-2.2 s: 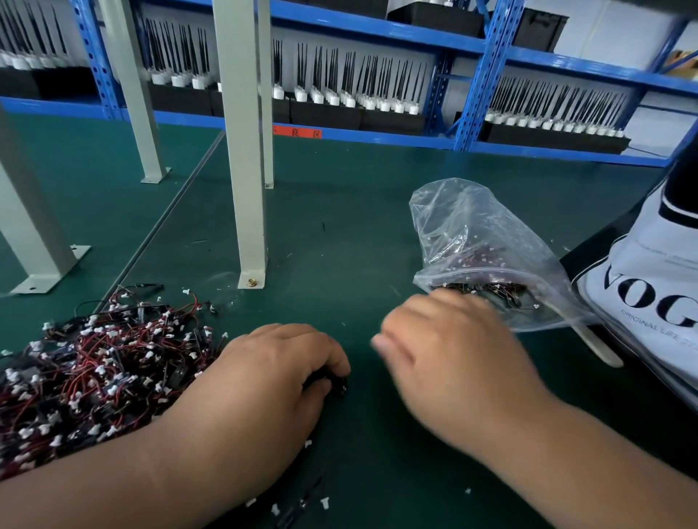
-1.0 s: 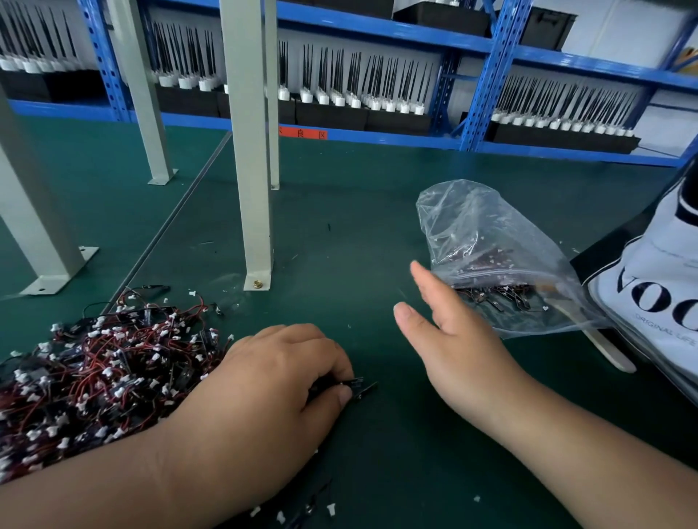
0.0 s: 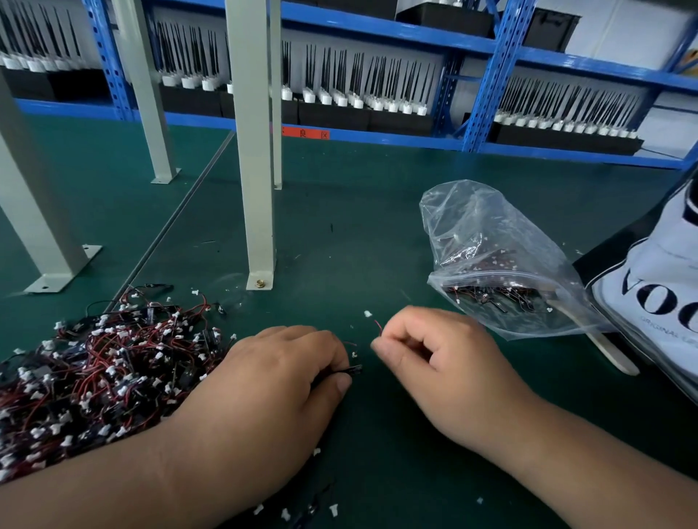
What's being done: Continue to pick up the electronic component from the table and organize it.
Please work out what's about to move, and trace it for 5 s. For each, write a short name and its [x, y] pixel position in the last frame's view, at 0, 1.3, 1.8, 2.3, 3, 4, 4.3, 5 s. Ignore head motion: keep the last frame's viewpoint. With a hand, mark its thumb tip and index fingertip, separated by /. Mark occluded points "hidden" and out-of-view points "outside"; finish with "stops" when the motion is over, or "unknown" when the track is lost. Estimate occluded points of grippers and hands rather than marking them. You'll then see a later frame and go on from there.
small black component with red-black wires: [375, 322] [376, 308] [378, 305] [382, 312] [372, 320] [370, 320] stops
small black component with red-black wires: [351, 368] [351, 344] [355, 324] [348, 325] stops
small black component with red-black wires: hidden [362, 394] [363, 395] [363, 396] [362, 398] [363, 397] [362, 395] [374, 334]
left hand: [352, 377]/[340, 383] [356, 393]/[344, 395] [356, 399]/[349, 401] [360, 403]/[347, 402] [362, 403]/[351, 402] [363, 403]/[350, 401] [352, 397]/[353, 399] [351, 381]/[363, 346]
right hand: [376, 340]/[394, 357] [391, 355]/[368, 356] [377, 358]/[348, 334] [381, 351]/[370, 334] [375, 355]/[361, 341] [381, 344]/[361, 333] [384, 345]/[360, 323] [390, 332]/[388, 351]

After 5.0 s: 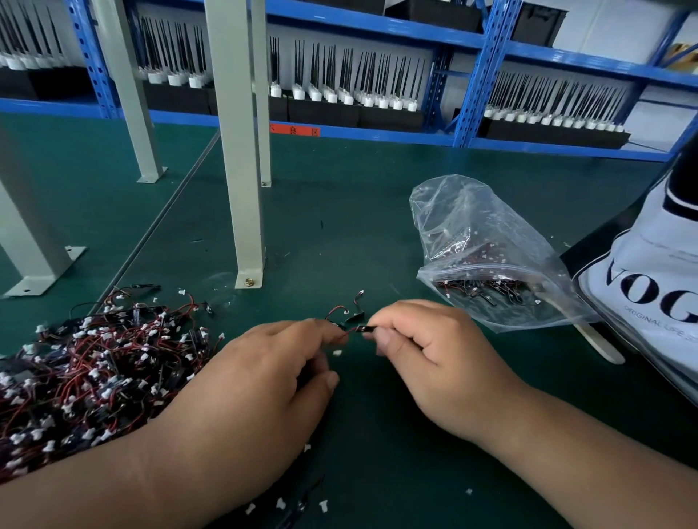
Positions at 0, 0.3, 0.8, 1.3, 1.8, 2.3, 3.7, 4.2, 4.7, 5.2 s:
small black component with red-black wires: [363, 329] [400, 297] [386, 313] [378, 317] [386, 320] [383, 316] stops
small black component with red-black wires: hidden hidden hidden hidden hidden [322, 355] [391, 299] [390, 316] [393, 311] [399, 314]
left hand: [340, 376]/[352, 341] [346, 402]/[323, 381] [363, 411]/[305, 417] [343, 432]/[326, 421] [349, 374]/[327, 367] [350, 377]/[328, 365] [388, 447]/[341, 416] [362, 487]/[342, 431] [375, 439]/[332, 419] [372, 439]/[338, 419]
right hand: [379, 327]/[378, 346] [419, 304]/[420, 322] [392, 320]/[404, 328] [392, 321]/[390, 327] [401, 322]/[385, 316] [392, 327]/[370, 304] [411, 309]/[432, 329] [404, 322]/[420, 336] [405, 320]/[414, 330] [409, 323]/[408, 321]

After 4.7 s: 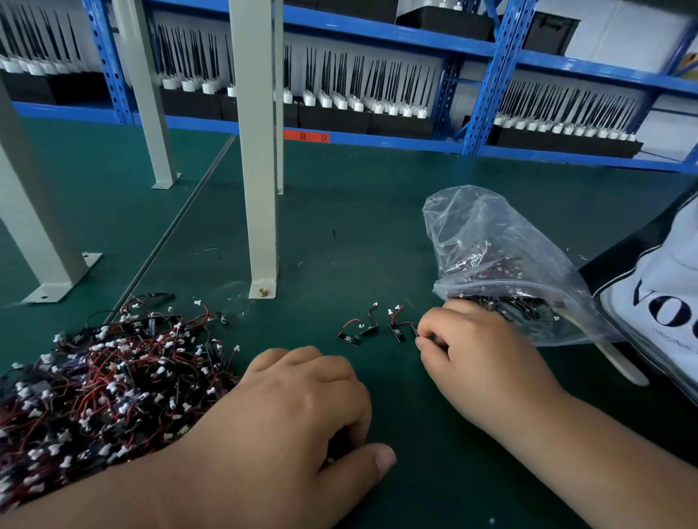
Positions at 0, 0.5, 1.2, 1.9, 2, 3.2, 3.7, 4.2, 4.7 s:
small black component with red-black wires: [412, 328] [418, 331] [400, 325] [400, 325] [400, 325] [400, 325] [400, 325] [398, 345] [398, 341]
small black component with red-black wires: hidden hidden [339, 416] [364, 382] [358, 384] [406, 326] [412, 332] stops
left hand: [395, 463]/[350, 439] [392, 463]/[355, 440] [365, 438]/[345, 424] [357, 396]/[346, 388] [358, 392]/[350, 382] [353, 397]/[355, 356] [323, 394]/[343, 352] [312, 394]/[355, 368] [342, 387]/[335, 367]
right hand: [421, 335]/[430, 345] [425, 338]/[424, 336] [393, 351]/[387, 327] [376, 376]/[367, 369] [361, 400]/[363, 390] [419, 333]/[434, 345] [427, 346]/[418, 324] [408, 346]/[384, 339] [406, 343]/[386, 334]

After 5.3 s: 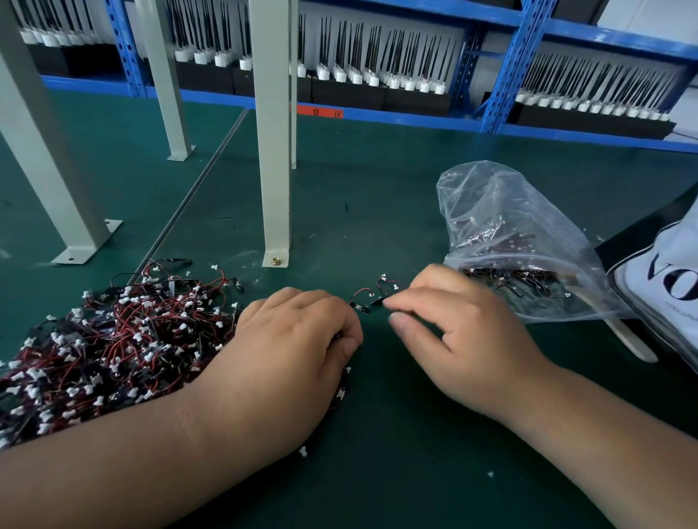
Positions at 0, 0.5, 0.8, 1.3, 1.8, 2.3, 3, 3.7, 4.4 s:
small black component with red-black wires: hidden [367, 340] [374, 333] [403, 276] [374, 319] [376, 327] stops
small black component with red-black wires: hidden hidden hidden hidden hidden hidden [371, 339] [381, 325] [373, 333]
left hand: [352, 338]/[352, 343] [366, 339]/[362, 339] [365, 337]/[376, 330] [347, 361]/[349, 336] [373, 364]/[347, 355] [355, 366]/[348, 360] [379, 352]/[364, 331] [365, 342]/[366, 338] [367, 331]/[387, 309]
right hand: [396, 311]/[385, 309] [366, 345]/[376, 344] [390, 328]/[407, 338] [428, 283]/[441, 305] [387, 337]/[393, 343] [399, 323]/[389, 325] [388, 331]/[393, 343] [415, 309]/[415, 325] [389, 324]/[392, 330]

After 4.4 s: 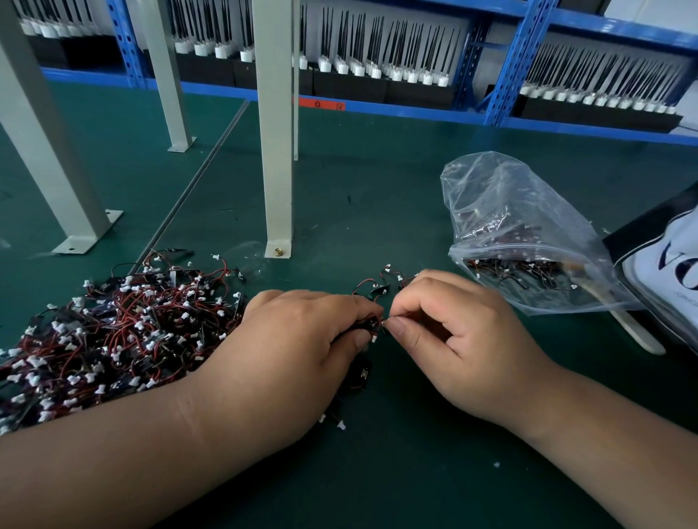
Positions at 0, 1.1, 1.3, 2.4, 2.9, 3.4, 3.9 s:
small black component with red-black wires: [377, 323] [407, 289] [402, 302] hidden [414, 324] stops
small black component with red-black wires: hidden [372, 327] [377, 333] [379, 328] [416, 272] hidden hidden
left hand: [371, 321]/[392, 299] [364, 333]/[371, 327] [370, 339]/[374, 330] [367, 341]/[376, 326] [363, 341]/[383, 335] [369, 345]/[379, 336] [364, 336]/[372, 337]
right hand: [393, 315]/[396, 320] [430, 290]/[430, 310] [424, 306]/[417, 315] [391, 321]/[402, 334] [443, 273]/[434, 287] [446, 316]/[445, 325] [440, 317]/[416, 317]

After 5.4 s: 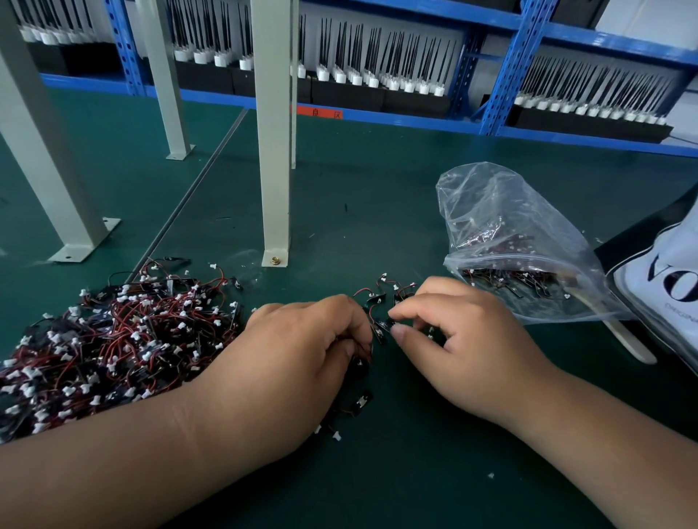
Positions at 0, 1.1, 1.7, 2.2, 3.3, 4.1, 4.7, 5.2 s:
small black component with red-black wires: [388, 324] hidden [404, 329] stops
small black component with red-black wires: [363, 353] [370, 356] [417, 300] [420, 305] hidden [423, 315] stops
left hand: [349, 342]/[370, 347] [360, 339]/[372, 334] [352, 334]/[365, 336] [353, 335]/[365, 333] [376, 354]/[372, 329] [346, 366]/[363, 357] [332, 366]/[364, 363] [332, 364]/[364, 362]
right hand: [396, 325]/[389, 320] [377, 362]/[386, 360] [421, 296]/[414, 284] [427, 294]/[423, 296] [411, 301]/[422, 319] [446, 283]/[437, 292] [447, 318]/[409, 293] [451, 314]/[425, 244]

